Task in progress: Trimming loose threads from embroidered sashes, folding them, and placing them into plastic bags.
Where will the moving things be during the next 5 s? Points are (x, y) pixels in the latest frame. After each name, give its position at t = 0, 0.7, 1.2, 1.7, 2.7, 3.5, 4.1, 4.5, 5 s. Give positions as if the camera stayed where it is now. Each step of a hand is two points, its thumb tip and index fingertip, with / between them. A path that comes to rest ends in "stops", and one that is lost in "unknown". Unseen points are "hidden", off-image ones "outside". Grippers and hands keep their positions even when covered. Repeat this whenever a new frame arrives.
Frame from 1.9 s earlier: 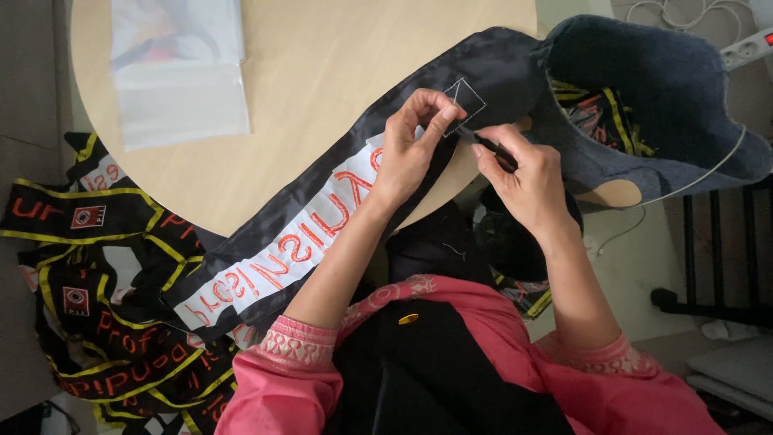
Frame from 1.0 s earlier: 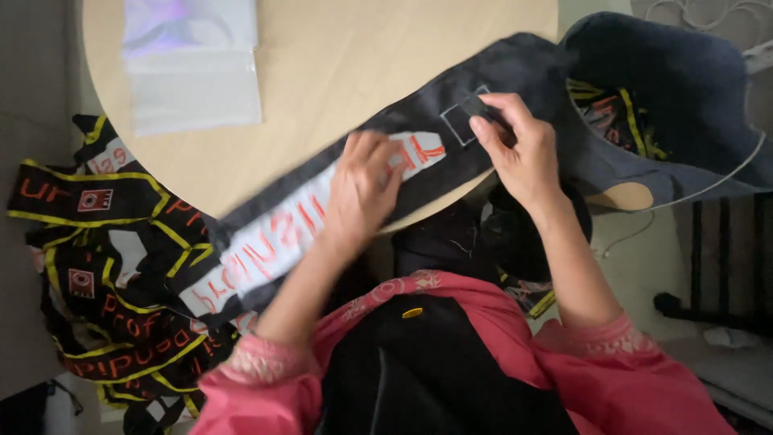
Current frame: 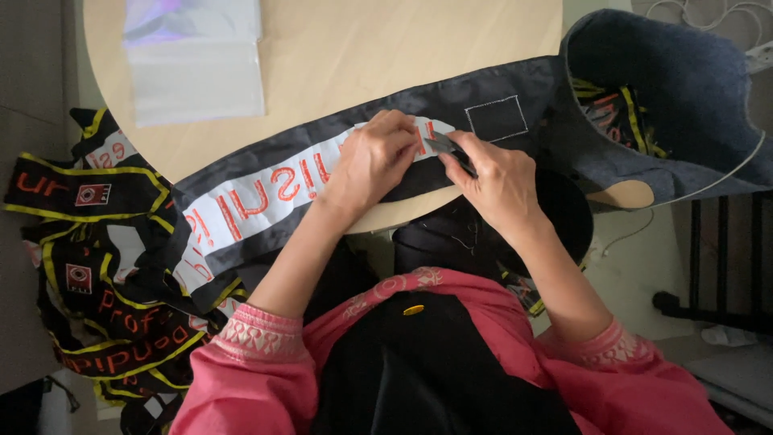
black sash with red embroidered lettering on white backing: (356, 163) (358, 161) (350, 162) (356, 168) (389, 156) (381, 156) stops
black thread snips: (449, 149) (445, 146) (424, 157) (500, 75) (512, 97) (479, 143) (485, 140) (479, 140) (476, 135)
left hand: (416, 146)/(414, 147) (418, 137)/(417, 142) (412, 131)/(412, 133) (489, 228)/(511, 200) (450, 132)/(441, 134) (435, 133)/(442, 123) (449, 136)/(445, 131) (443, 126)/(442, 129) (444, 122)/(441, 123)
right hand: (443, 154)/(450, 142) (442, 149)/(442, 137) (419, 162)/(424, 155) (490, 81)/(488, 72) (503, 103)/(501, 91) (473, 146)/(483, 135) (477, 150)/(487, 136) (472, 144)/(481, 128) (471, 138)/(478, 120)

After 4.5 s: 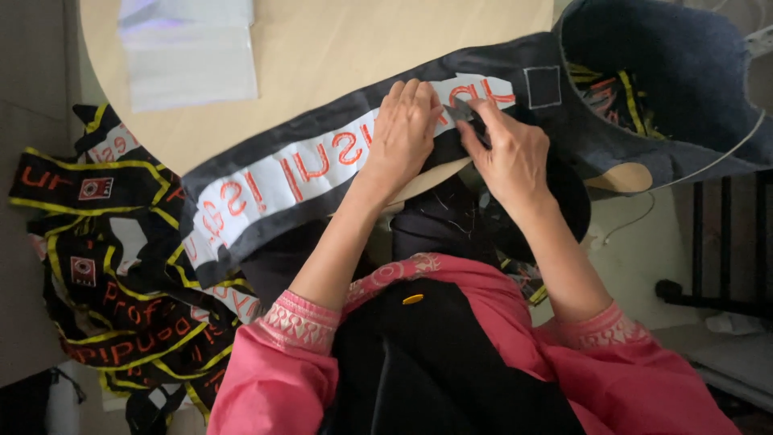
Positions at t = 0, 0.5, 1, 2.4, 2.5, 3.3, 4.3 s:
black sash with red embroidered lettering on white backing: (372, 135) (371, 135) (371, 136) (378, 149) (373, 159) (372, 159) (365, 161)
black thread snips: (467, 117) (465, 112) (463, 111) (509, 90) (455, 74) (456, 64) (445, 61)
left hand: (433, 106)/(432, 109) (435, 103)/(432, 103) (423, 103)/(431, 109) (491, 195)/(501, 200) (496, 215)/(500, 215) (484, 214)/(481, 215) (521, 282)/(517, 291)
right hand: (461, 121)/(469, 105) (460, 116)/(467, 97) (453, 116)/(461, 97) (511, 91)/(495, 84) (465, 83)/(457, 90) (462, 70)/(453, 81) (454, 70)/(443, 79)

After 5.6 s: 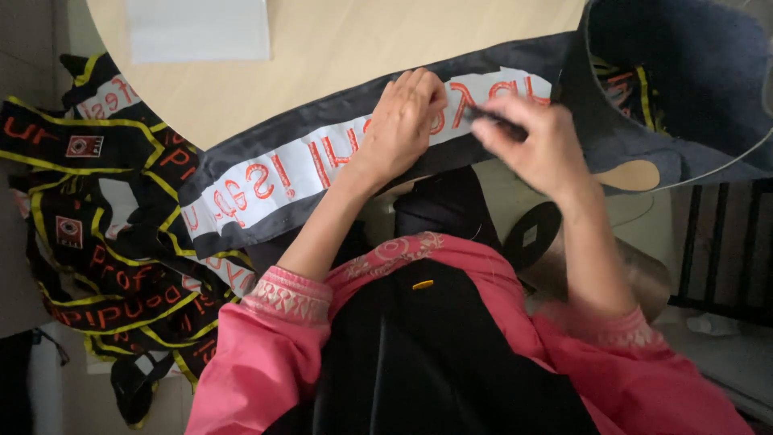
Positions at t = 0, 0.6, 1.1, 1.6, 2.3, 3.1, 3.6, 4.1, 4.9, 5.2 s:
black sash with red embroidered lettering on white backing: (380, 133) (392, 121) (389, 113) (383, 115) (386, 108) (390, 106) (390, 107) (393, 108) (388, 109) (375, 112)
black thread snips: (495, 120) (503, 113) (490, 99) (457, 113) (467, 111) (454, 114) (441, 105) (459, 97) (440, 108) (473, 88)
left hand: (430, 101)/(435, 109) (408, 145)/(409, 110) (371, 135)/(366, 110) (354, 126)/(364, 98) (378, 130)/(379, 98) (418, 105)/(415, 95) (418, 103)/(416, 96) (425, 101)/(423, 99) (416, 87)/(414, 93) (451, 112)/(458, 120)
right hand: (478, 128)/(478, 112) (492, 121)/(502, 104) (479, 107)/(491, 93) (451, 123)/(459, 108) (459, 120)/(471, 108) (446, 120)/(464, 110) (433, 113)/(449, 101) (448, 103)/(459, 97) (425, 110)/(445, 107) (462, 90)/(481, 85)

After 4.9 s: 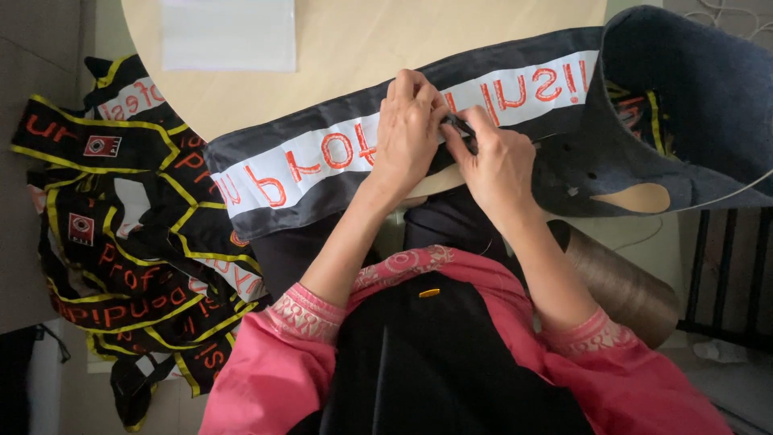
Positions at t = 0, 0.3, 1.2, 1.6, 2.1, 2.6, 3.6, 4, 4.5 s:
black thread snips: (460, 126) (493, 107) (458, 135) (454, 135) (454, 134) (446, 130) (425, 144) (454, 122) (447, 124)
left hand: (436, 104)/(434, 110) (473, 131)/(479, 138) (411, 133)/(416, 123) (420, 137)/(419, 127) (419, 126)/(413, 116) (423, 133)/(414, 123) (402, 114)/(404, 115) (415, 116)/(412, 112) (413, 112)/(413, 115)
right hand: (445, 127)/(465, 125) (482, 109)/(500, 105) (448, 145)/(454, 126) (448, 143)/(456, 130) (444, 144)/(458, 129) (438, 135)/(447, 128) (420, 149)/(431, 140) (445, 131)/(457, 123) (433, 133)/(453, 123)

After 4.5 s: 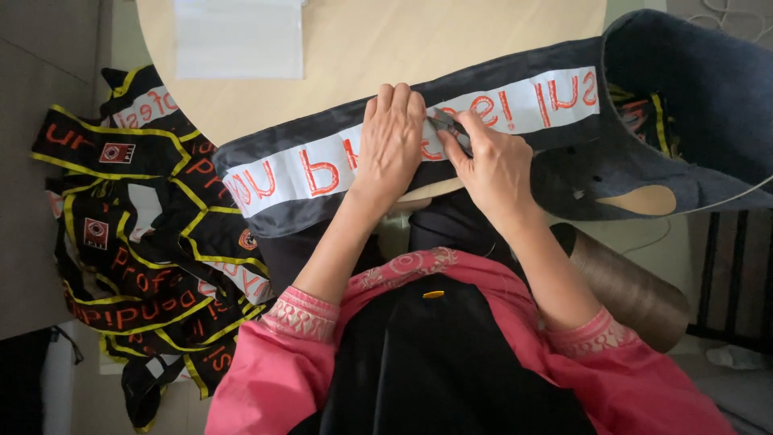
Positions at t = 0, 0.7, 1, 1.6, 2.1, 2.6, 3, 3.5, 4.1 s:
black thread snips: (449, 126) (437, 132) (457, 117) (509, 90) (506, 115) (502, 119) (492, 118) (486, 114) (488, 109)
left hand: (417, 115)/(417, 118) (406, 106)/(409, 115) (372, 88)/(383, 106) (421, 136)/(423, 114) (464, 104)/(456, 106) (465, 96)/(455, 104) (463, 99)/(457, 105) (458, 90)/(455, 97) (454, 94)/(455, 95)
right hand: (436, 134)/(456, 125) (424, 135)/(438, 129) (447, 119)/(457, 117) (496, 90)/(498, 84) (493, 121)/(506, 110) (490, 126)/(503, 119) (479, 125)/(493, 114) (476, 118)/(488, 117) (475, 112)/(496, 106)

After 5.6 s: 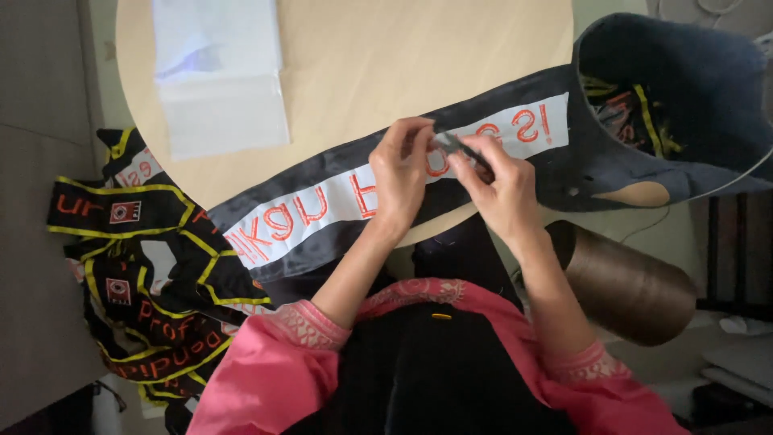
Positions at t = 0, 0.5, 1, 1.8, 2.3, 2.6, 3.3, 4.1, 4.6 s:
black thread snips: (461, 149) (514, 116) (458, 173) (459, 167) (456, 163) (452, 166) (452, 172) (449, 164) (445, 167)
left hand: (427, 134)/(432, 122) (414, 184)/(423, 154) (418, 179)/(421, 174) (433, 166)/(428, 161) (431, 162)/(425, 162) (432, 160)/(424, 161) (427, 165)/(427, 168) (423, 182)/(412, 177) (417, 178)/(410, 183)
right hand: (451, 159)/(456, 149) (504, 118)/(501, 106) (452, 184)/(462, 168) (447, 174)/(458, 162) (448, 172)/(458, 159) (446, 179)/(455, 163) (446, 183)/(450, 171) (440, 174)/(443, 160) (437, 176)/(441, 160)

